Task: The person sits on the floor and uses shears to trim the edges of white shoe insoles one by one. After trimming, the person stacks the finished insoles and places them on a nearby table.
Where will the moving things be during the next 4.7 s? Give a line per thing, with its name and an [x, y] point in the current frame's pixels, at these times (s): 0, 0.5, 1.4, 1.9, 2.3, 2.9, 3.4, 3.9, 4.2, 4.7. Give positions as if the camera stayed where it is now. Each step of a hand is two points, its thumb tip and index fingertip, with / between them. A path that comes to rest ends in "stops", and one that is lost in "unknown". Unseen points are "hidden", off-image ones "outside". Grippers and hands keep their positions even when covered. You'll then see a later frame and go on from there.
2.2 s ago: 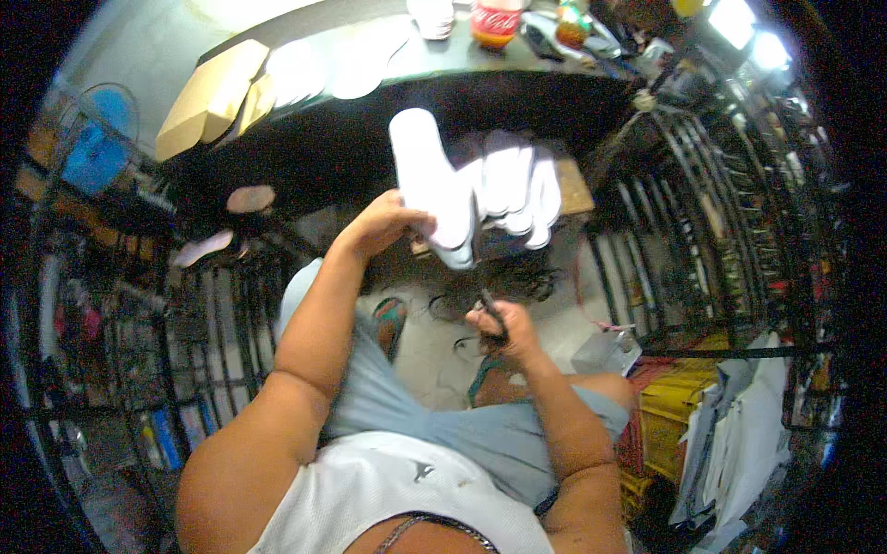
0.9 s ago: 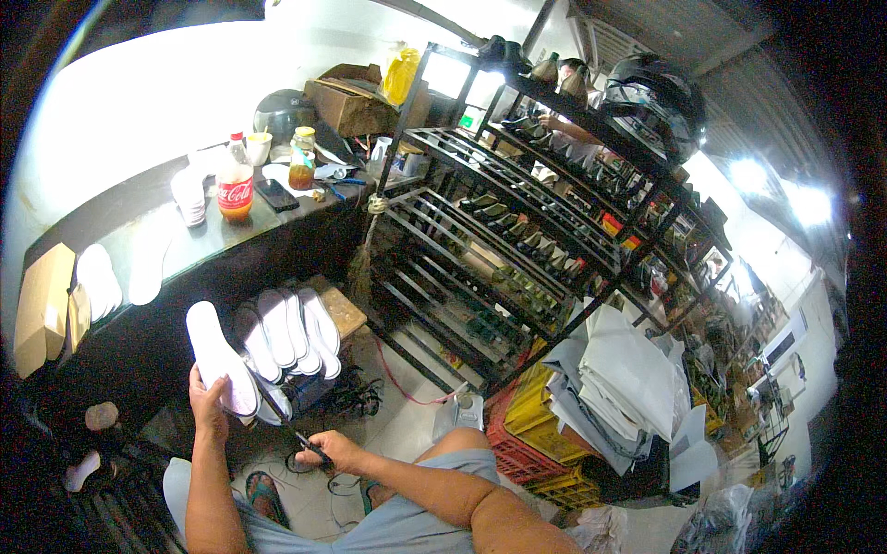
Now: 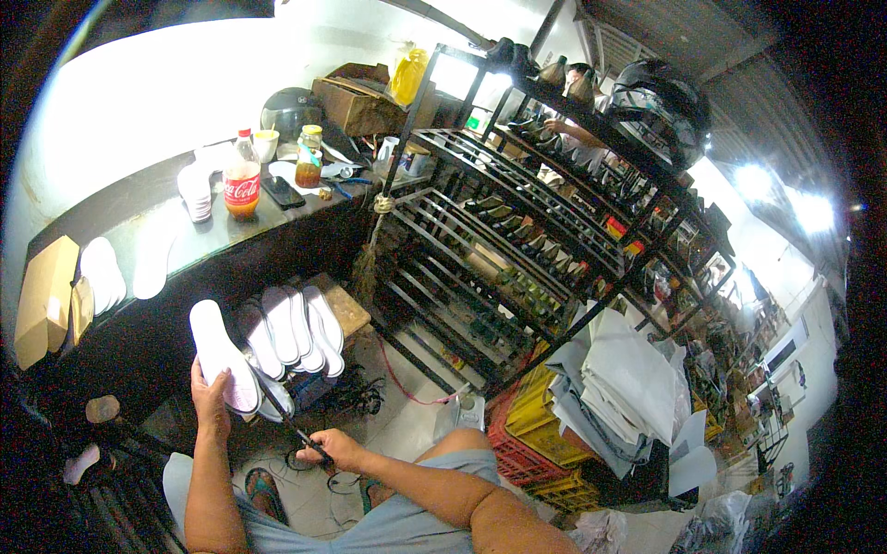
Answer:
white insole with pink lettering: [220, 357] [220, 354] [220, 358] [209, 344] [185, 329] [217, 335] [205, 356] [200, 353] [207, 343] [203, 355]
large black shears: [298, 432] [297, 431] [294, 432] [284, 428] [256, 414] [293, 427] [293, 439] [287, 433] [294, 423] [289, 433]
left hand: [226, 371]/[206, 349] [226, 370]/[204, 348] [227, 370]/[204, 349] [217, 363]/[194, 340] [186, 344]/[182, 336] [222, 374]/[223, 355] [221, 392]/[219, 374] [216, 380]/[214, 367] [220, 372]/[219, 357] [218, 380]/[215, 366]
right hand: [295, 454]/[310, 458] [295, 453]/[309, 458] [293, 453]/[309, 458] [279, 447]/[292, 455] [250, 434]/[264, 435] [286, 446]/[299, 448] [292, 468]/[308, 464] [285, 459]/[300, 459] [290, 450]/[305, 449] [288, 460]/[302, 459]

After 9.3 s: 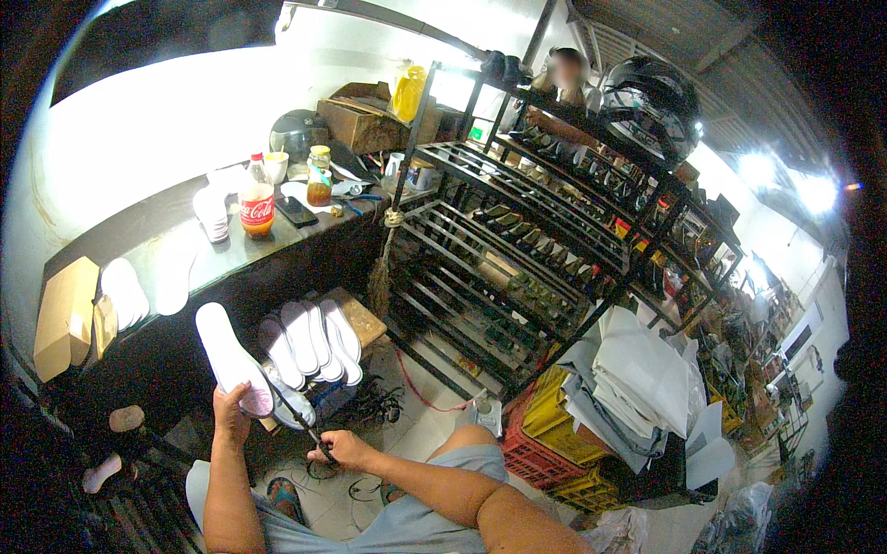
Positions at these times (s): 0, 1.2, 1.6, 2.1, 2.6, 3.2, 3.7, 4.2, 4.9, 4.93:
white insole with pink lettering: [230, 360] [227, 363] [227, 361] [227, 361] [219, 377] [234, 380] [231, 377] [229, 377] [241, 382] [241, 382]
large black shears: [309, 429] [305, 432] [306, 431] [308, 434] [276, 431] [282, 427] stops
left hand: [246, 384]/[242, 372] [244, 385]/[239, 373] [244, 382]/[240, 371] [242, 388]/[238, 375] [231, 391]/[229, 381] [247, 395]/[245, 385] [243, 393]/[241, 382] [240, 394]/[238, 383] [251, 402]/[248, 389] [251, 402]/[248, 389]
right hand: [308, 456]/[323, 455] [304, 456]/[320, 457] [305, 455]/[322, 457] [307, 456]/[314, 455] [281, 448]/[287, 460] [282, 442]/[290, 453] [284, 443]/[296, 449] [288, 450]/[300, 453] [284, 444]/[295, 451] [284, 444]/[295, 451]

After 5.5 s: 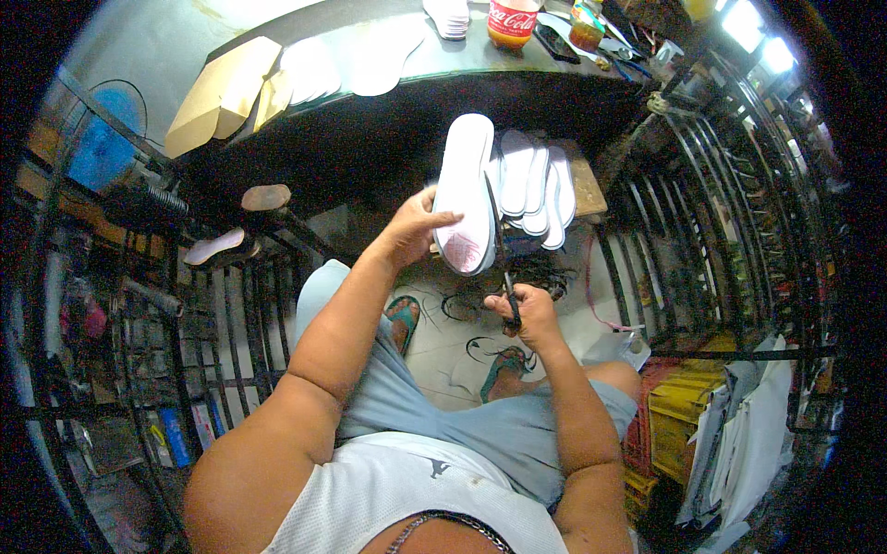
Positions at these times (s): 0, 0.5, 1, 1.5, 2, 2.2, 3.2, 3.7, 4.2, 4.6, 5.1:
white insole with pink lettering: [464, 193] [456, 200] [477, 221] [481, 224] [472, 222] [472, 222] [493, 240] [494, 235] [486, 246] [486, 252] [502, 255]
large black shears: [506, 273] [515, 259] [525, 258] [516, 256] [505, 248] [505, 247] [522, 242] [525, 241] [522, 251] [520, 251] [528, 276]
left hand: [461, 216]/[460, 194] [468, 218]/[469, 199] [479, 226]/[485, 213] [490, 232]/[491, 221] [485, 225]/[483, 213] [485, 223]/[486, 214] [505, 241]/[505, 234] [507, 239]/[508, 232] [495, 250]/[486, 217] [493, 257]/[487, 227] [498, 261]/[487, 224]
right hand: [487, 301]/[500, 307] [506, 304]/[532, 298] [516, 301]/[544, 295] [503, 294]/[530, 295] [494, 289]/[512, 290] [496, 289]/[511, 290] [501, 283]/[531, 287] [508, 278]/[526, 278] [522, 280]/[516, 291] [515, 277]/[509, 291] [533, 275]/[513, 284]

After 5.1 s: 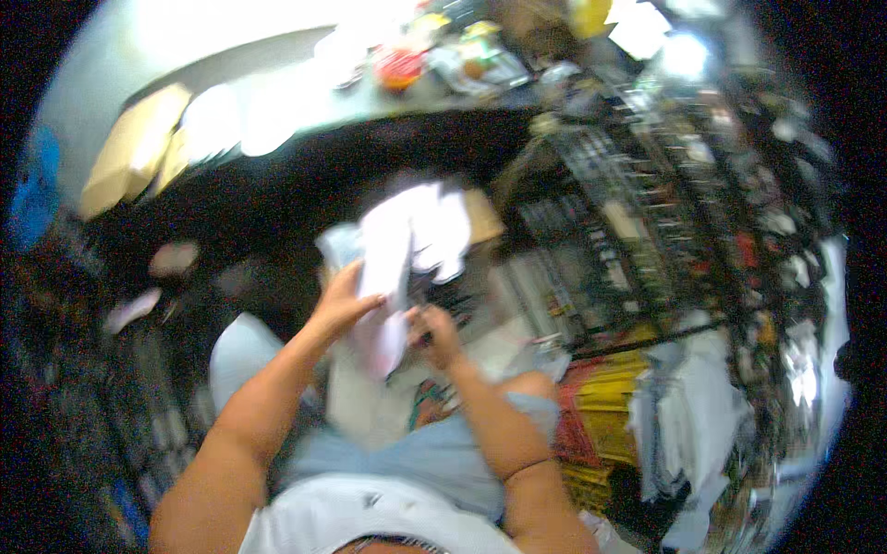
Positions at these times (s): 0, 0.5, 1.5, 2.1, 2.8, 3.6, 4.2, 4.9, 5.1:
large black shears: [416, 305] [415, 275] [415, 282] stops
left hand: [381, 294]/[368, 260] [386, 264]/[380, 238] [389, 270]/[383, 241] stops

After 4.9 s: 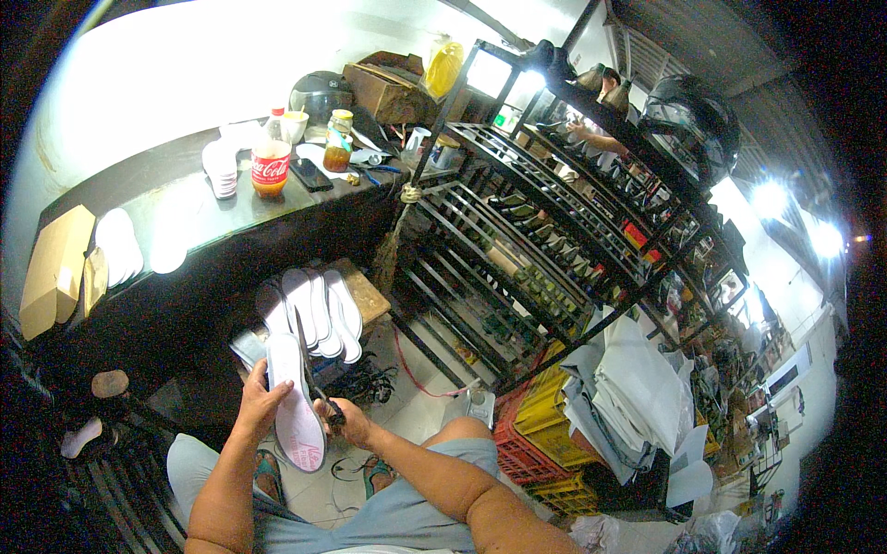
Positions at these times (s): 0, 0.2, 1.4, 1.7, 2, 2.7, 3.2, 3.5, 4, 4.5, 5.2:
white insole with pink lettering: [292, 402] [292, 402] [293, 402] [287, 392] [281, 402] [285, 403] [284, 401] [277, 401] [259, 403] [243, 401] [271, 364]
large black shears: [313, 386] [313, 386] [312, 387] [318, 391] [303, 384] [305, 386] [307, 384] [306, 387] [306, 392] [307, 391] [320, 366]
right hand: [316, 404]/[318, 420] [316, 404]/[320, 422] [315, 404]/[317, 419] [323, 405]/[314, 414] [318, 401]/[311, 414] [314, 399]/[309, 418] [311, 399]/[311, 416] [306, 401]/[311, 414] [305, 414]/[320, 421] [312, 415]/[323, 420] [310, 401]/[317, 393]

